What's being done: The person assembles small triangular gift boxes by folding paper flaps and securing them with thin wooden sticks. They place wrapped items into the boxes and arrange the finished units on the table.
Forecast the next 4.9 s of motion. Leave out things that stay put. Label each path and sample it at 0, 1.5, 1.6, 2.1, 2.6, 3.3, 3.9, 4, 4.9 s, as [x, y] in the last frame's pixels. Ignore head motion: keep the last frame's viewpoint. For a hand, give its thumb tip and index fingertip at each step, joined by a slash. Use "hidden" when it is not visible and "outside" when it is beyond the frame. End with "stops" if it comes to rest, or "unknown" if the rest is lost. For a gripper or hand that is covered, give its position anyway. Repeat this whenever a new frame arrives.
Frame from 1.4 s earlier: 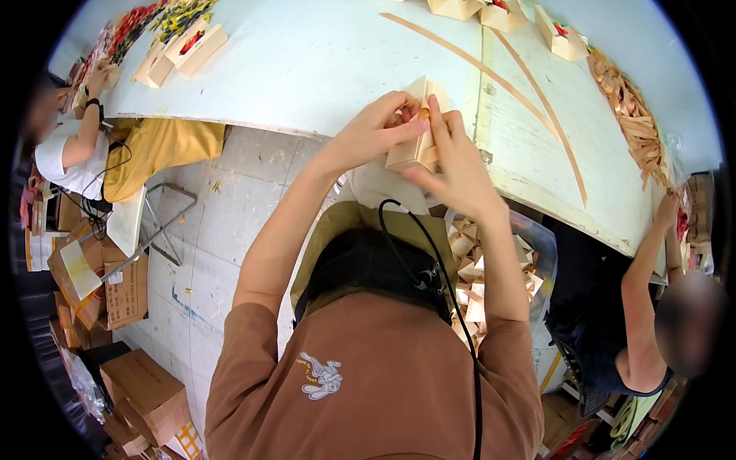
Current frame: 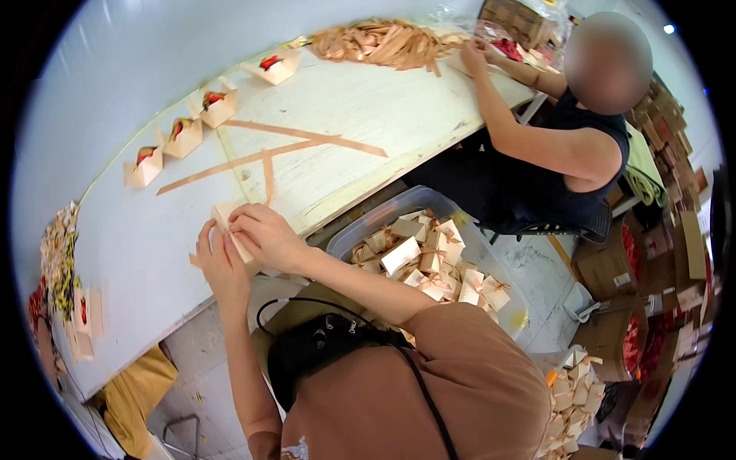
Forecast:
cream paper gift box: [233, 233] [251, 246] [253, 247] [255, 245] [261, 253] [264, 241] hidden hidden hidden
cream paper gift box: [144, 168] [144, 168] [144, 168] [144, 168] [144, 168] [144, 168] [144, 168] [144, 168] [118, 252]
tan ribbon strip: [268, 182] [245, 197] [233, 204] [251, 228] [249, 230] [269, 227] hidden hidden hidden
tan ribbon strip: [247, 159] [247, 159] [247, 159] [247, 159] [247, 159] [247, 159] [247, 159] [247, 159] [286, 164]
left hand: [226, 239]/[226, 235] [246, 231]/[244, 217] [243, 229]/[236, 220] [243, 230]/[228, 236] [247, 230]/[232, 241] [252, 241]/[236, 248] [198, 236]/[187, 227] [164, 224]/[155, 215] [152, 251]/[138, 244]
right hand: [239, 236]/[237, 230] [246, 179]/[253, 176] [224, 188]/[231, 184] [254, 225]/[251, 221] [255, 229]/[258, 222] [285, 205]/[286, 208] [431, 227]/[436, 212] [349, 218]/[346, 195] [210, 212]/[210, 211]

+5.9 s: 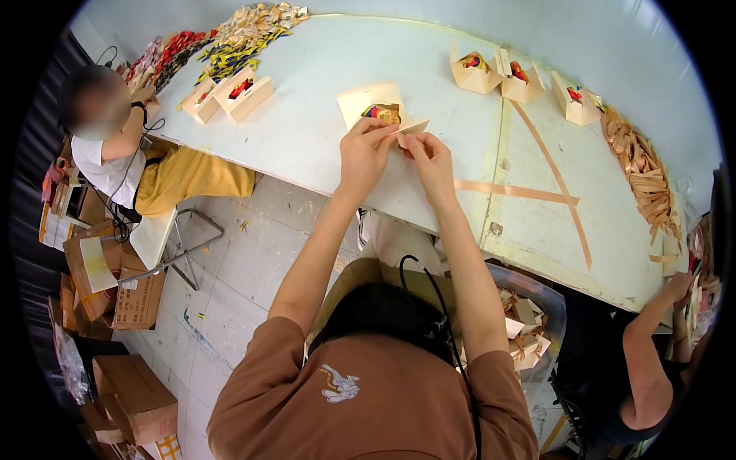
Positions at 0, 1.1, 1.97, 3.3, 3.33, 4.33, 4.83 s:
cream paper gift box: [379, 115] [391, 117] [394, 121] [464, 176] [463, 174] [468, 180] [471, 172]
tan ribbon strip: [489, 189] [492, 190] [496, 195] [531, 192] [531, 192] [524, 185] [520, 179]
left hand: [391, 134]/[395, 122] [402, 134]/[405, 128] [412, 135]/[416, 127] [426, 131]/[420, 128] [426, 132]/[420, 128] [440, 166]/[438, 138] [402, 152]/[405, 141]
right hand: [409, 136]/[404, 140] [417, 135]/[413, 139] [424, 137]/[418, 140] [443, 134]/[449, 130] [435, 136]/[440, 133] [440, 148]/[443, 152] [436, 145]/[455, 140]

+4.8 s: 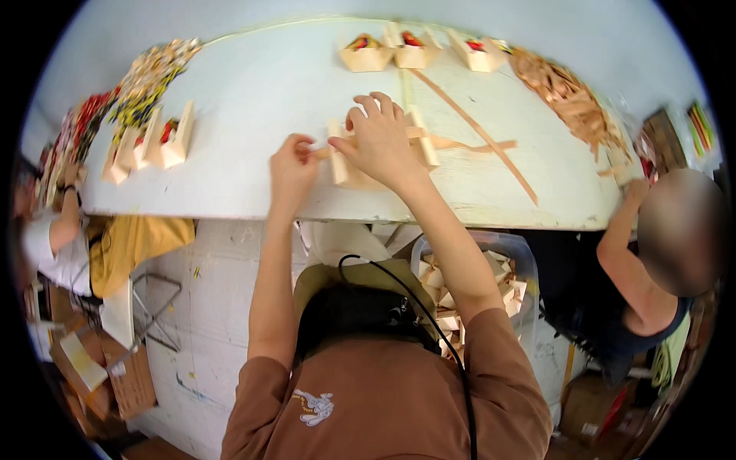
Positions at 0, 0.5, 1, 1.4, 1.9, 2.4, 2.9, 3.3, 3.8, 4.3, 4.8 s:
cream paper gift box: [379, 152] [356, 163] [356, 163] [356, 163] [356, 163] [356, 163] [356, 163] [354, 169] [367, 172] [371, 183] [394, 179]
tan ribbon strip: [437, 141] [399, 156] [395, 153] [387, 146] [386, 147] [389, 149] [372, 138] [359, 155] [366, 151] [371, 150] [404, 143]
left hand: [311, 154]/[310, 142] [279, 164]/[280, 158] [280, 159]/[278, 158] [277, 154]/[275, 153] [277, 157]/[275, 155] [274, 160]/[274, 157] [286, 150]/[286, 134] [310, 145]/[313, 146] [304, 170]/[296, 177] [350, 110]/[356, 114] [379, 132]/[382, 124]
right hand: [338, 136]/[356, 125] [547, 182]/[551, 179] [546, 183]/[547, 182] [546, 180]/[545, 181] [548, 182]/[547, 181] [554, 182]/[553, 179] [447, 143]/[449, 127] [399, 147]/[398, 130] [427, 143]/[426, 124] [432, 117]/[430, 94] [415, 106]/[416, 83]

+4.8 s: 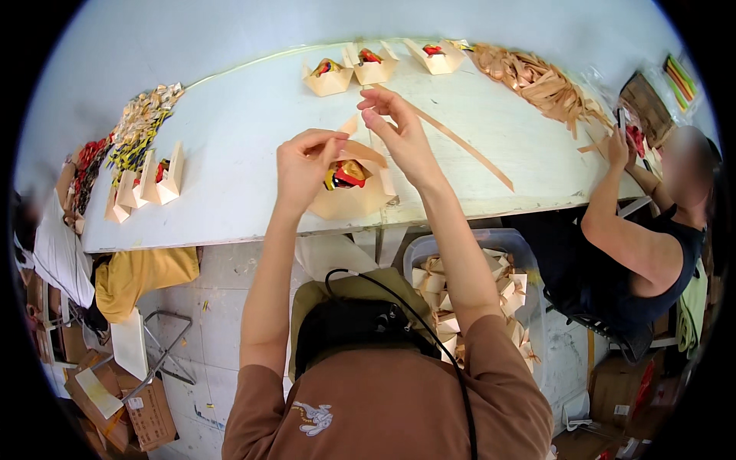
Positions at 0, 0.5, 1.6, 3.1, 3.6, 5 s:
cream paper gift box: [351, 184] [343, 187] [369, 193] [371, 193] [372, 194] [372, 184]
tan ribbon strip: [362, 152] [344, 153] [360, 150] [364, 161] [365, 155] [365, 153]
left hand: [338, 145]/[340, 138] [316, 132]/[327, 132] [353, 158]/[343, 155] [357, 156]/[354, 154] [347, 157]/[352, 159] [324, 155]/[315, 159]
right hand: [361, 116]/[363, 95] [342, 165]/[344, 141] [378, 118]/[352, 125] [359, 138]/[347, 146] [372, 144]/[366, 146] [397, 128]/[387, 135]

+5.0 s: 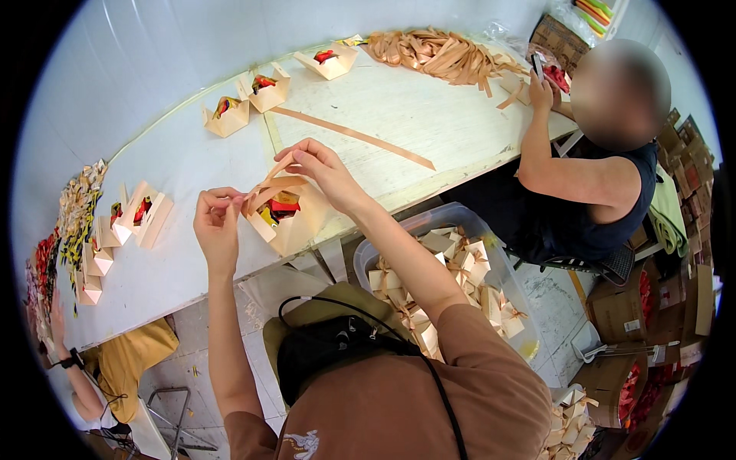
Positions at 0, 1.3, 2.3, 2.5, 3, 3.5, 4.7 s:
tan ribbon strip: [274, 184] [273, 195] [263, 206] [269, 203] [269, 209] [276, 216] [278, 190]
left hand: [237, 199]/[229, 206] [269, 210]/[259, 199] [259, 214]/[261, 197] [252, 224]/[263, 204] [261, 222]/[261, 212] [272, 220]/[271, 221] [273, 208]/[275, 197]
right hand: [296, 149]/[289, 160] [278, 238]/[277, 179] [279, 227]/[266, 196] [306, 189]/[296, 179] [290, 208]/[284, 189] [282, 205]/[285, 208] [284, 172]/[287, 169]

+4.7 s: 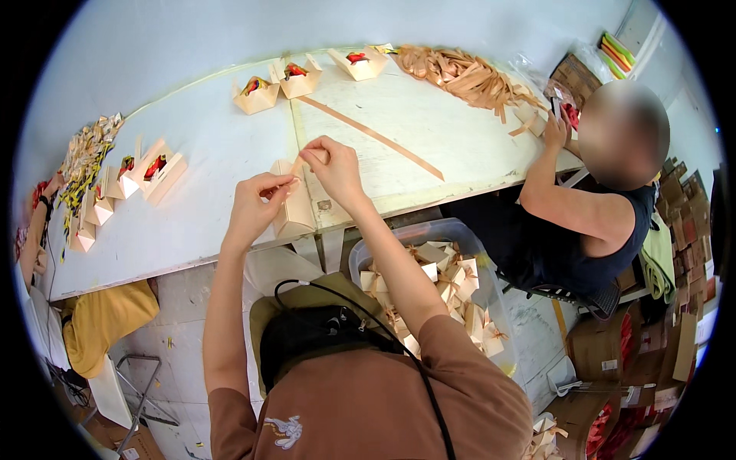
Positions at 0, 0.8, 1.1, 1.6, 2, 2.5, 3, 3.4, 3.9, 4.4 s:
cream paper gift box: [292, 201] [296, 205] [296, 205] [299, 204] [311, 205] [452, 251] hidden hidden hidden hidden
cream paper gift box: [159, 171] [159, 171] [159, 171] [159, 171] [159, 171] [159, 171] [184, 181] [215, 181] [232, 174] [232, 174]
tan ribbon strip: [296, 170] [285, 186] [280, 186] [288, 186] [306, 192] [451, 244] hidden hidden hidden hidden
tan ribbon strip: [374, 133] [374, 133] [374, 133] [374, 133] [374, 133] [374, 133] [374, 133] [359, 128] [302, 148] [280, 183]
left hand: [288, 187]/[292, 177] [281, 186]/[265, 189] [280, 186]/[263, 188] [285, 186]/[268, 185] [283, 204]/[264, 207] [244, 200]/[232, 190] [196, 188]/[196, 179] [241, 188]/[241, 177] [309, 214]/[305, 194] [296, 210]/[296, 206]
right hand: [305, 154]/[308, 153] [289, 177]/[292, 176] [288, 184]/[296, 181] [291, 182]/[297, 181] [331, 169]/[336, 175] [493, 241]/[489, 241] [399, 170]/[403, 153] [400, 179]/[401, 171] [312, 199]/[306, 187] [308, 211]/[307, 207]

